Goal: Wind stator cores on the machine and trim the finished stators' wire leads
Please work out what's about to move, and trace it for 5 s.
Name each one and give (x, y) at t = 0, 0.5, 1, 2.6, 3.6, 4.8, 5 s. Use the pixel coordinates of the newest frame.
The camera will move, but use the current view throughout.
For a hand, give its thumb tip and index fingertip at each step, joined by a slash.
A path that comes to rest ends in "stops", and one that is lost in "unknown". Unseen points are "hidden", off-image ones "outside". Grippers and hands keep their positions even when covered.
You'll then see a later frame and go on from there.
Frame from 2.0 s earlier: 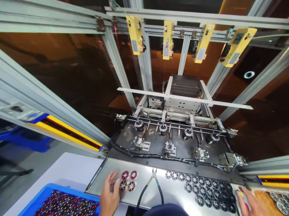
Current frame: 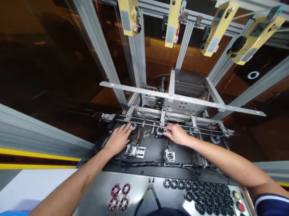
left hand: (128, 138)/(134, 128) (140, 148)/(140, 135) (161, 142)/(163, 131) (192, 150)/(190, 139) (191, 150)/(193, 139) (212, 152)/(218, 143) (212, 152)/(218, 143)

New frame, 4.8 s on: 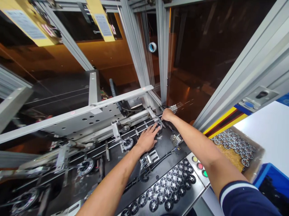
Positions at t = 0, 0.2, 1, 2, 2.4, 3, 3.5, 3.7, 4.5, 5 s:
left hand: (159, 141)/(161, 128) (158, 141)/(160, 128) (157, 142)/(160, 129) outside unknown

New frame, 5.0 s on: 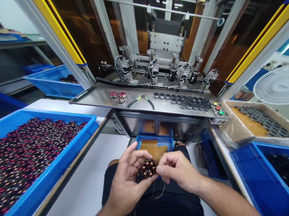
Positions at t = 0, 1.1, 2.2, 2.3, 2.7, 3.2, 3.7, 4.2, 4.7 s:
copper-wound stator: (149, 169) (154, 166) (157, 172) (158, 171) (158, 169) (154, 167) (156, 170) stops
left hand: (154, 172)/(135, 143) (154, 172)/(153, 159) (159, 175)/(159, 164) (158, 175)/(160, 164) (161, 173)/(159, 160) (158, 171)/(155, 158) (159, 174)/(158, 161) (160, 176)/(161, 161) (160, 173)/(160, 159)
right hand: (153, 173)/(160, 175) (162, 166)/(166, 172) (163, 163)/(166, 169) (164, 163)/(167, 169) (166, 157)/(170, 164) (165, 166)/(168, 172) (167, 167)/(169, 174) (170, 171)/(168, 172) (171, 181)/(168, 180)

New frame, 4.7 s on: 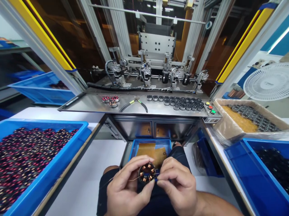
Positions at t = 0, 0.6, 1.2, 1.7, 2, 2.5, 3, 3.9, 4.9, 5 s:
copper-wound stator: (147, 173) (152, 176) (152, 171) (155, 166) (155, 165) (157, 169) (158, 176) (153, 172) (144, 162) (144, 166)
left hand: (151, 176)/(150, 162) (157, 185)/(159, 167) (158, 180)/(149, 166) (148, 172)/(159, 160) (141, 172)/(147, 169) (151, 177)/(160, 169) (149, 174)/(161, 172) (140, 194)/(141, 169) (139, 173)/(149, 161) (131, 176)/(137, 152)
right hand: (160, 183)/(158, 183) (158, 194)/(155, 188) (167, 172)/(161, 177) (166, 166)/(161, 170) (167, 161)/(164, 168) (169, 173)/(164, 175) (169, 178)/(164, 179) (165, 168)/(162, 173) (155, 162)/(151, 170) (155, 159)/(153, 168)

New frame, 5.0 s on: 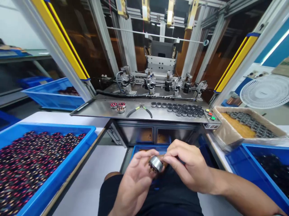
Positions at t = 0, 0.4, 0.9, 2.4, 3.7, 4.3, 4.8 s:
copper-wound stator: (156, 164) (159, 168) (161, 168) (161, 167) (162, 179) (143, 177) (112, 162)
left hand: (146, 172)/(149, 152) (156, 166)/(168, 168) (158, 173)/(158, 158) (163, 177)/(160, 157) (161, 185)/(168, 174) (143, 187)/(146, 174) (115, 164)/(112, 152)
right hand: (167, 157)/(165, 165) (169, 163)/(166, 170) (169, 158)/(167, 165) (165, 174)/(165, 159) (176, 164)/(179, 167) (158, 175)/(159, 179) (124, 112)/(140, 104)

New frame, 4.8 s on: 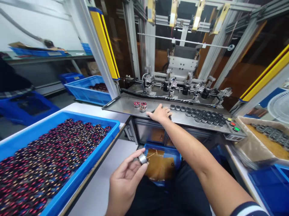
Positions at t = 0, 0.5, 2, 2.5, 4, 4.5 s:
copper-wound stator: (142, 159) (138, 163) (165, 163) (165, 168) (169, 172) (175, 178)
green-handled cutting pliers: (159, 112) (155, 115) (188, 205) (182, 190) (183, 192) (187, 193)
left hand: (146, 162)/(141, 150) (136, 164)/(135, 157) (168, 168)/(163, 154) (168, 173)/(163, 158) (168, 176)/(170, 171) (173, 183)/(176, 177)
right hand: (147, 112)/(161, 105) (151, 112)/(161, 107) outside/(179, 195) outside/(181, 182) (194, 213)/(180, 180) (196, 215)/(184, 178)

